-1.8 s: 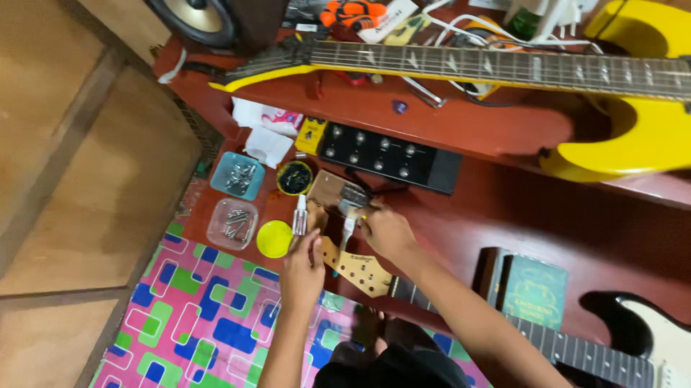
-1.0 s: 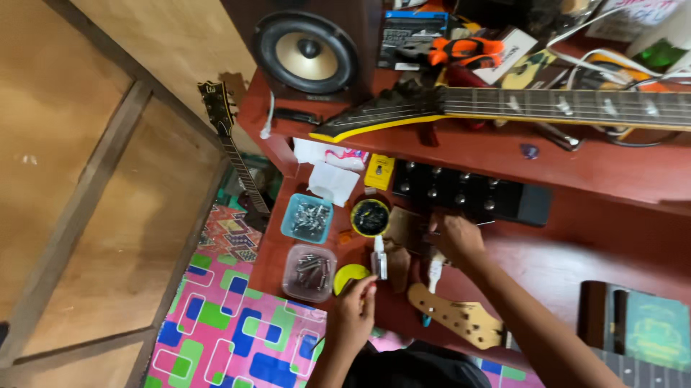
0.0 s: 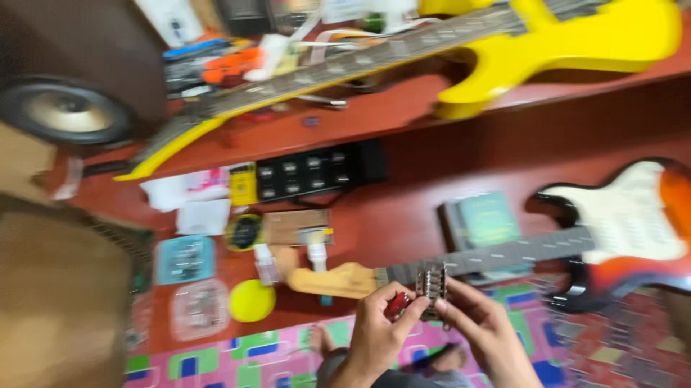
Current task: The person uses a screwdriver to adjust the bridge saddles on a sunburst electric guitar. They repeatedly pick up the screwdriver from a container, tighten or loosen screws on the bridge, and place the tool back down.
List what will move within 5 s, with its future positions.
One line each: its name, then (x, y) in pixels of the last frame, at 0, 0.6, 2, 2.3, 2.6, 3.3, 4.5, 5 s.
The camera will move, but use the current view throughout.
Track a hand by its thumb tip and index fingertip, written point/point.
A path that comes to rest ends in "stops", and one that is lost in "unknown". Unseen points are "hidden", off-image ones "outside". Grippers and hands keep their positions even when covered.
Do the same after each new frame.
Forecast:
chrome guitar bridge: (431, 289) (680, 229) (662, 222) (662, 222) (662, 222) hidden hidden hidden
red-handled screwdriver: (396, 307) (625, 289) (668, 254) (615, 289) (491, 352) (268, 365) (188, 333) (187, 331)
left hand: (426, 300)/(417, 313) (644, 287)/(645, 285) (678, 254)/(659, 234) (620, 298)/(609, 264) (498, 355)/(489, 328) (271, 369)/(270, 348) (192, 330)/(195, 308) (191, 331)/(195, 310)
right hand: (437, 309)/(431, 276) (690, 237)/(686, 232) outside/(677, 199) (650, 293)/(632, 287) (511, 357)/(498, 348) (276, 352)/(273, 346) (222, 318)/(222, 319) (217, 318)/(215, 324)

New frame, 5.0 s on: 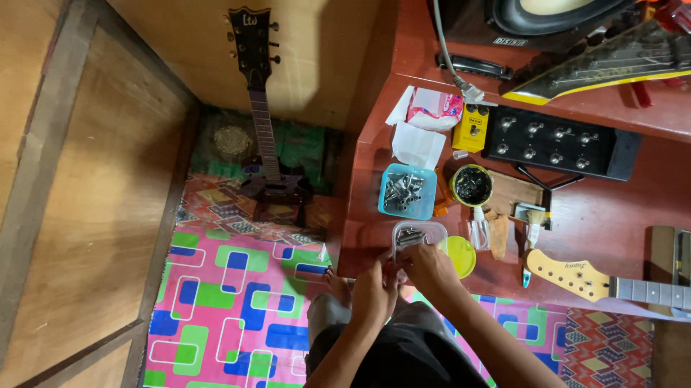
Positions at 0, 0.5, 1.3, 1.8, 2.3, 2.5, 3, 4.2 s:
left hand: (396, 272)/(393, 250) (394, 276)/(393, 248) (392, 275)/(393, 262) (398, 264)/(390, 268) (401, 266)/(394, 257) (397, 269)/(387, 257) (390, 271)/(390, 249) (395, 265)/(385, 271)
right hand: (404, 262)/(398, 267) (419, 259)/(409, 258) (411, 254)/(409, 254) (404, 252)/(405, 254) (407, 244)/(406, 242) (415, 240)/(412, 239) (441, 252)/(446, 250) (407, 256)/(409, 260)

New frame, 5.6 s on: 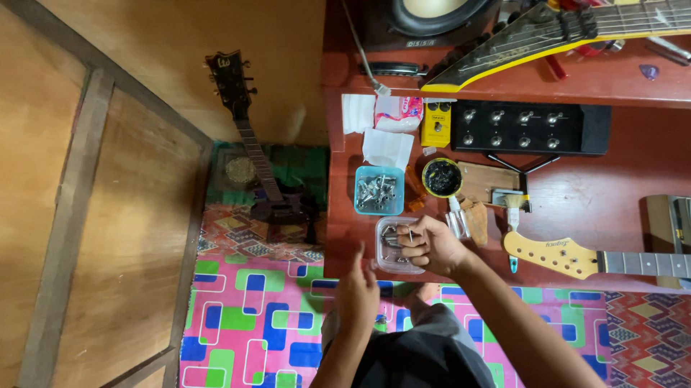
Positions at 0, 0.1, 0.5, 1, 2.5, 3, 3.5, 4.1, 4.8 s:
red-handled screwdriver: hidden (355, 266) (429, 273) (623, 352) outside outside outside outside outside
small bunch of metal screws: (410, 235) (412, 234) (440, 261) (619, 331) outside outside stops
left hand: (368, 268)/(361, 243) (361, 265)/(352, 242) (448, 262)/(443, 262) (636, 343)/(636, 343) outside outside outside outside outside
right hand: (413, 232)/(413, 232) (418, 233)/(414, 232) (439, 256)/(431, 251) (622, 333)/(618, 332) outside outside outside outside outside

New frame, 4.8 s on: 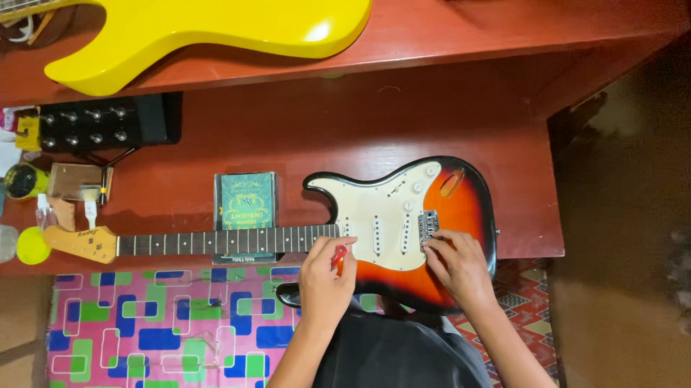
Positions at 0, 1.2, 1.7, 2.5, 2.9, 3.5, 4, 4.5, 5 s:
red-handled screwdriver: (339, 260) (461, 250) (481, 240) (471, 245) (470, 247) (470, 249) (469, 248) (460, 251) (450, 247)
left hand: (348, 252)/(357, 241) (435, 245)/(451, 221) (417, 252)/(419, 245) (417, 252)/(418, 249) (418, 251)/(419, 250) (418, 250)/(419, 248) (417, 251)/(418, 250) (418, 251)/(418, 246) (457, 257)/(464, 243)
right hand: (428, 252)/(429, 242) (455, 254)/(450, 247) (481, 239)/(472, 234) (468, 247)/(463, 239) (467, 248)/(462, 242) (467, 250)/(463, 244) (467, 248)/(462, 244) (443, 250)/(455, 247) (451, 264)/(451, 238)

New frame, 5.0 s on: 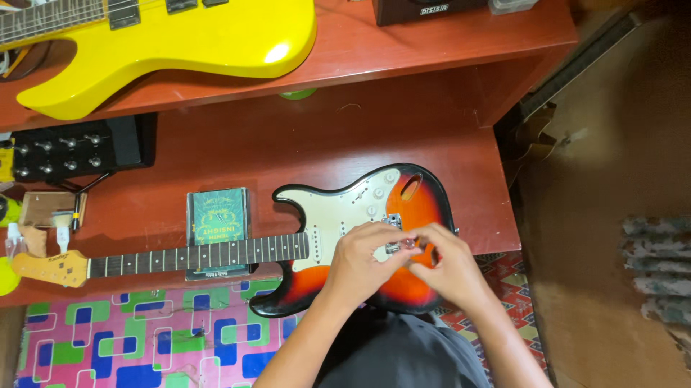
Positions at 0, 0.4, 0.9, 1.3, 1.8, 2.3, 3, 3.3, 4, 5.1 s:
red-handled screwdriver: (408, 245) (404, 239) (402, 234) (400, 236) (405, 239) (408, 241) (409, 239) (405, 236) (410, 241) (398, 233)
left hand: (411, 252)/(416, 237) (410, 246)/(416, 233) (402, 243)/(406, 224) (400, 243)/(404, 232) (408, 249)/(404, 233) (405, 250)/(405, 240) (401, 247)/(402, 232) (408, 243)/(408, 233) (407, 247)/(413, 237) (399, 245)/(406, 234)
right hand: (414, 263)/(411, 238) (405, 248)/(402, 233) (420, 241)/(403, 216) (409, 242)/(401, 233) (409, 249)/(411, 240) (400, 253)/(403, 230) (408, 245)/(420, 235) (408, 245)/(403, 233) (394, 253)/(415, 245) (415, 242)/(409, 239)

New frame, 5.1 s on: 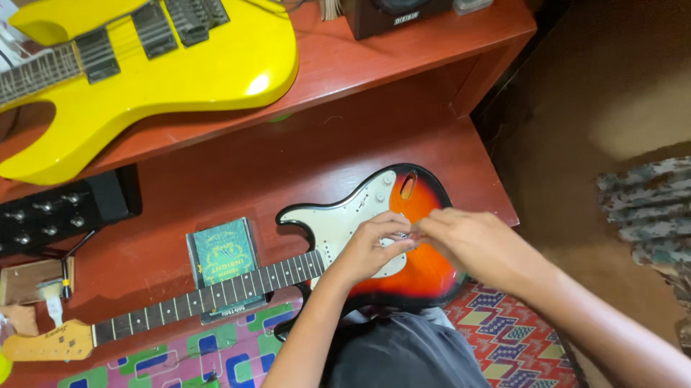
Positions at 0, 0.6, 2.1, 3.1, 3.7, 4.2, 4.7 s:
right hand: (430, 240)/(423, 237) (421, 239)/(428, 238) (426, 224)/(422, 226) (422, 238)/(424, 231) (430, 230)/(428, 229) (424, 232)/(430, 230) (421, 239)/(429, 231)

